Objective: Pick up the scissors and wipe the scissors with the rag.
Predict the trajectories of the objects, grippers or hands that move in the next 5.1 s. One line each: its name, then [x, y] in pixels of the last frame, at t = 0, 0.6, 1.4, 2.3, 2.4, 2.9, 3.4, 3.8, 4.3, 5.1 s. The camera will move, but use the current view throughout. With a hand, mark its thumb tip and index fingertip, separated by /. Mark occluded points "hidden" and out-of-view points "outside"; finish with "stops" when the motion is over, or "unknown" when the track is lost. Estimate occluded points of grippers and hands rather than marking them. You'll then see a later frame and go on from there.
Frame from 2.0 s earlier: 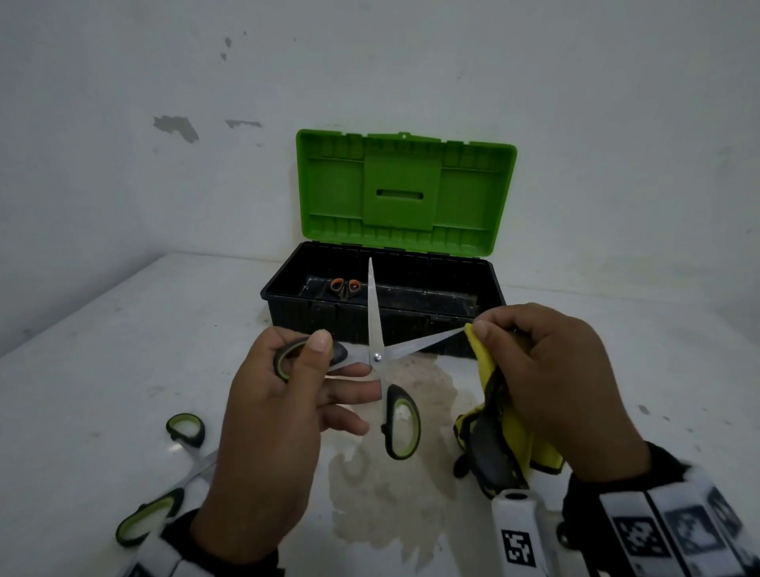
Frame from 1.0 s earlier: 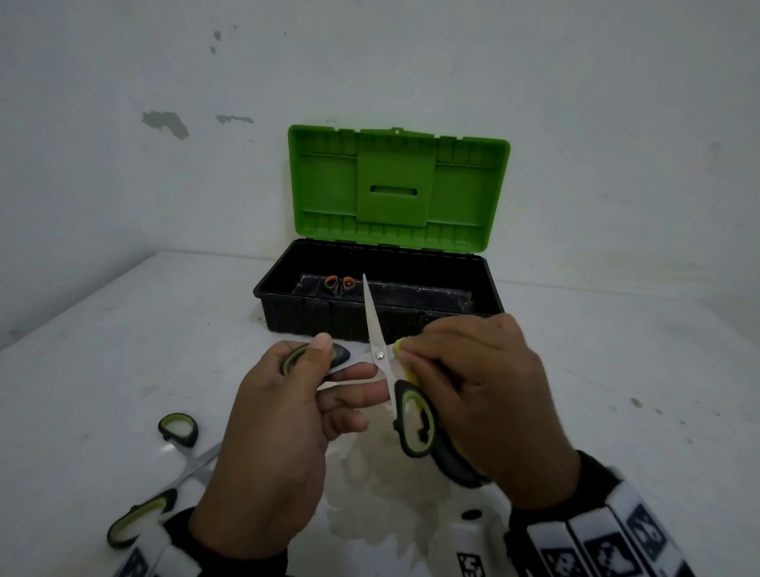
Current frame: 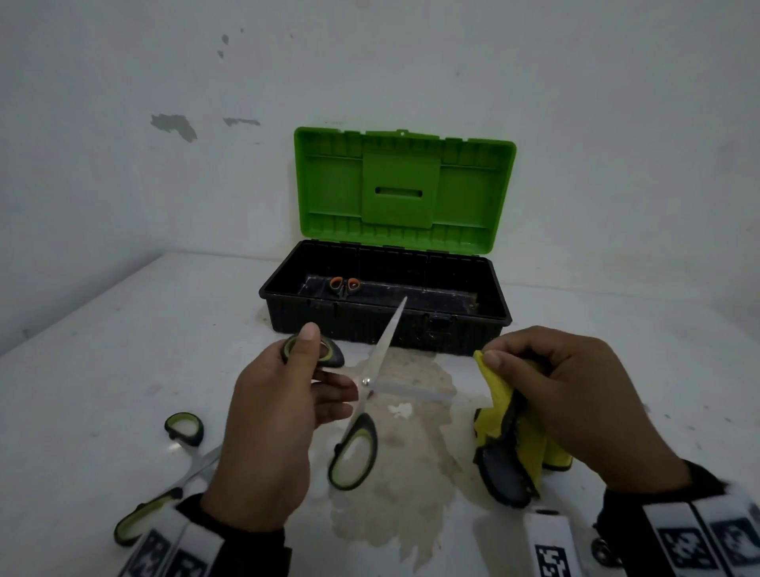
scissors with black and green handles: [367, 382] [398, 407] [388, 399] [397, 394] [402, 393] [395, 393] stops
yellow and black rag: [508, 434] [453, 467] [440, 466] [446, 460] [449, 454] [448, 464] [465, 450] [474, 440] [465, 458] [477, 441]
left hand: [313, 326]/[336, 355] [387, 348]/[387, 381] [377, 343]/[379, 361] [362, 333]/[388, 344] [364, 333]/[390, 342] [370, 336]/[387, 348] [374, 336]/[391, 354] [377, 333]/[392, 350] [375, 331]/[392, 350] [372, 335]/[389, 358]
right hand: [488, 359]/[482, 359] [421, 384]/[411, 381] [420, 390]/[403, 375] [427, 373]/[414, 362] [427, 368]/[415, 357] [425, 382]/[406, 372] [429, 382]/[411, 375] [445, 375]/[427, 370] [437, 383]/[417, 376] [453, 354]/[439, 344]

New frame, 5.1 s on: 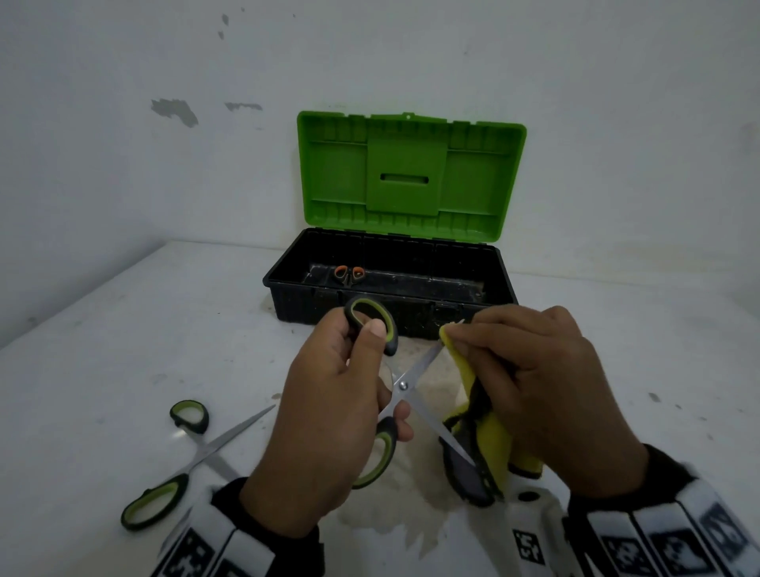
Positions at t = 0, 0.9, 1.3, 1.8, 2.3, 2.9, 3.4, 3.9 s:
scissors with black and green handles: [403, 385] [388, 390] [393, 391] [398, 391] [367, 378] [387, 388] [387, 394] [391, 388]
yellow and black rag: [484, 431] [504, 404] [464, 440] [467, 447] [486, 412] [435, 443] [453, 463] [457, 472]
left hand: [377, 322]/[395, 347] [366, 326]/[382, 352] [383, 329]/[387, 354] [378, 332]/[390, 351] [336, 320]/[356, 349] [358, 331]/[379, 355] [359, 332]/[378, 359] [361, 329]/[380, 351]
right hand: [461, 342]/[446, 332] [492, 315]/[479, 307] [437, 350]/[419, 346] [438, 361]/[418, 351] [480, 330]/[464, 325] [423, 385]/[408, 367] [444, 365]/[428, 355] [440, 373]/[417, 359]

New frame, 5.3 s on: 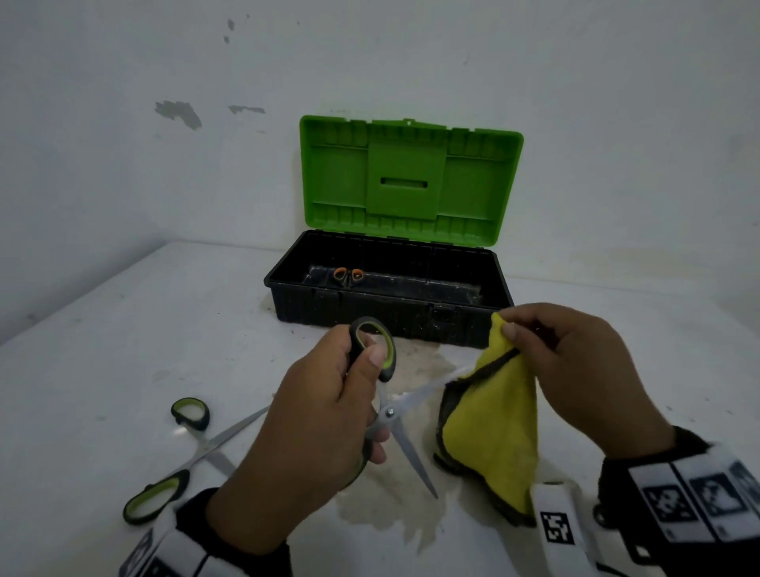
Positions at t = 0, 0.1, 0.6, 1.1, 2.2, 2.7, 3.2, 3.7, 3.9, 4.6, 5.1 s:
scissors with black and green handles: [389, 413] [396, 419] [388, 404] [390, 403] [374, 362] [381, 371] [381, 375] [387, 363] [389, 364] [385, 325] [409, 320]
yellow and black rag: [493, 419] [485, 408] [442, 404] [436, 434] [463, 390] [421, 422] [424, 434] [465, 439] [491, 442] [535, 443] [540, 432]
left hand: [377, 342]/[388, 367] [387, 348]/[396, 374] [374, 343]/[382, 366] [393, 343]/[397, 364] [332, 317]/[355, 337] [344, 321]/[368, 338] [340, 322]/[365, 341] [338, 322]/[364, 332] [336, 322]/[362, 334] [330, 310]/[352, 310] [357, 322]/[374, 317]
right hand: [508, 325]/[495, 317] [508, 311]/[496, 305] [441, 348]/[426, 348] [406, 410]/[398, 397] [469, 330]/[458, 361] [412, 371]/[407, 380] [399, 379]/[416, 413] [449, 380]/[454, 415] [474, 387]/[487, 420] [507, 371]/[510, 380] [459, 361]/[453, 376]

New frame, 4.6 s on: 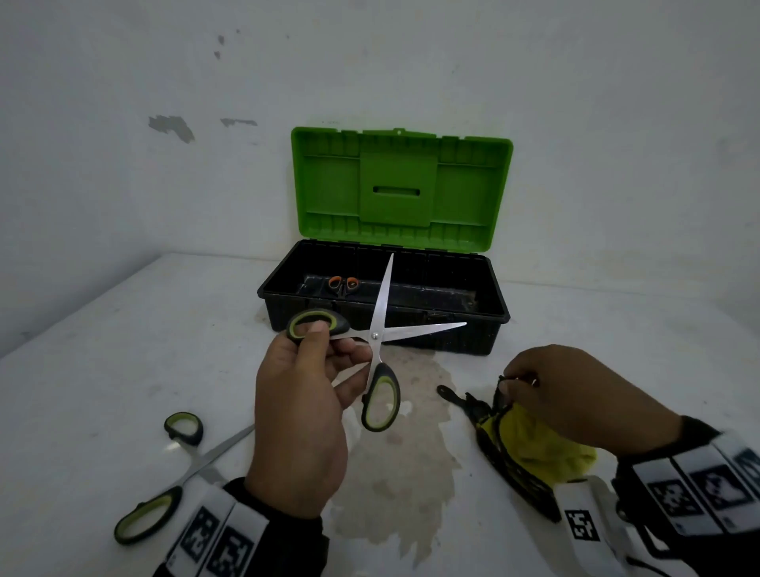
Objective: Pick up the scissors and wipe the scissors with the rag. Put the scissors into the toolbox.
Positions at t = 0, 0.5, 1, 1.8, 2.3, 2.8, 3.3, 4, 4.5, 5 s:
scissors with black and green handles: [375, 335] [399, 330] [400, 335] [382, 313] [374, 310] hidden hidden hidden hidden hidden
left hand: [320, 323]/[342, 322] [346, 334]/[364, 328] [351, 357]/[366, 359] [357, 349]/[366, 333] [354, 351]/[363, 343] unknown
right hand: [501, 378]/[504, 387] [448, 371]/[444, 386] [433, 368]/[427, 394] [404, 350]/[389, 358] [392, 350]/[374, 357] unknown

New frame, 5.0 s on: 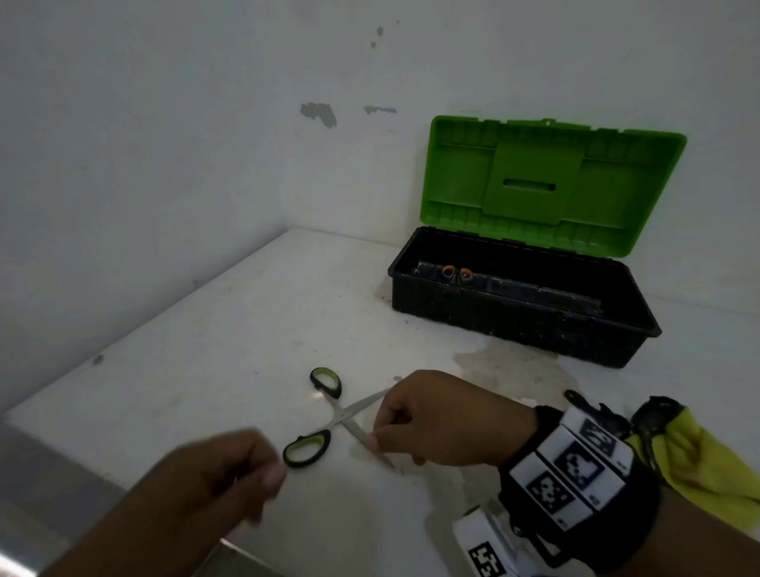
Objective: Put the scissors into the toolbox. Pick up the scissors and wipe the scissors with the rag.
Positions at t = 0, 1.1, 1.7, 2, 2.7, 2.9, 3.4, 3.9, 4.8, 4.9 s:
scissors with black and green handles: [342, 415] [398, 405] [499, 318] [518, 313] [502, 313] [516, 322] [525, 317] [536, 287] [541, 316] [539, 319]
yellow and black rag: [698, 462] [698, 462] [698, 462] [698, 462] [698, 462] [698, 462] [684, 450] [662, 376] [607, 364] [603, 370]

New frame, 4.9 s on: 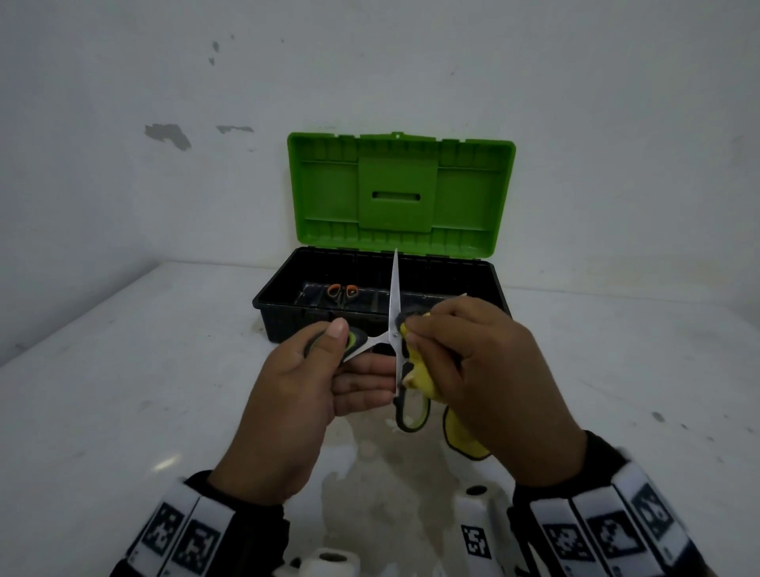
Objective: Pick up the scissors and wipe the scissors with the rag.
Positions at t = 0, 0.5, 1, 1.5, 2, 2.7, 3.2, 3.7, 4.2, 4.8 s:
scissors with black and green handles: [394, 335] [383, 339] [388, 352] [384, 354] [384, 352] [370, 345] [382, 351] [385, 353] [383, 351] [391, 367]
yellow and black rag: [435, 385] [426, 421] [432, 427] [442, 408] [449, 411] [470, 390] [440, 448] [440, 464] [448, 437] [446, 408]
left hand: [340, 325]/[369, 342] [332, 328]/[357, 348] [334, 339]/[358, 363] [329, 346]/[357, 363] [324, 345]/[358, 362] [312, 334]/[343, 355] [323, 336]/[356, 355] [325, 352]/[363, 361] [322, 348]/[362, 362] [338, 353]/[358, 382]
right hand: [417, 332]/[410, 327] [397, 340]/[394, 326] [421, 332]/[418, 326] [431, 326]/[427, 323] [445, 319]/[440, 313] [460, 318]/[454, 309] [408, 351]/[402, 336] [418, 350]/[414, 333] [434, 334]/[430, 322] [426, 344]/[414, 337]

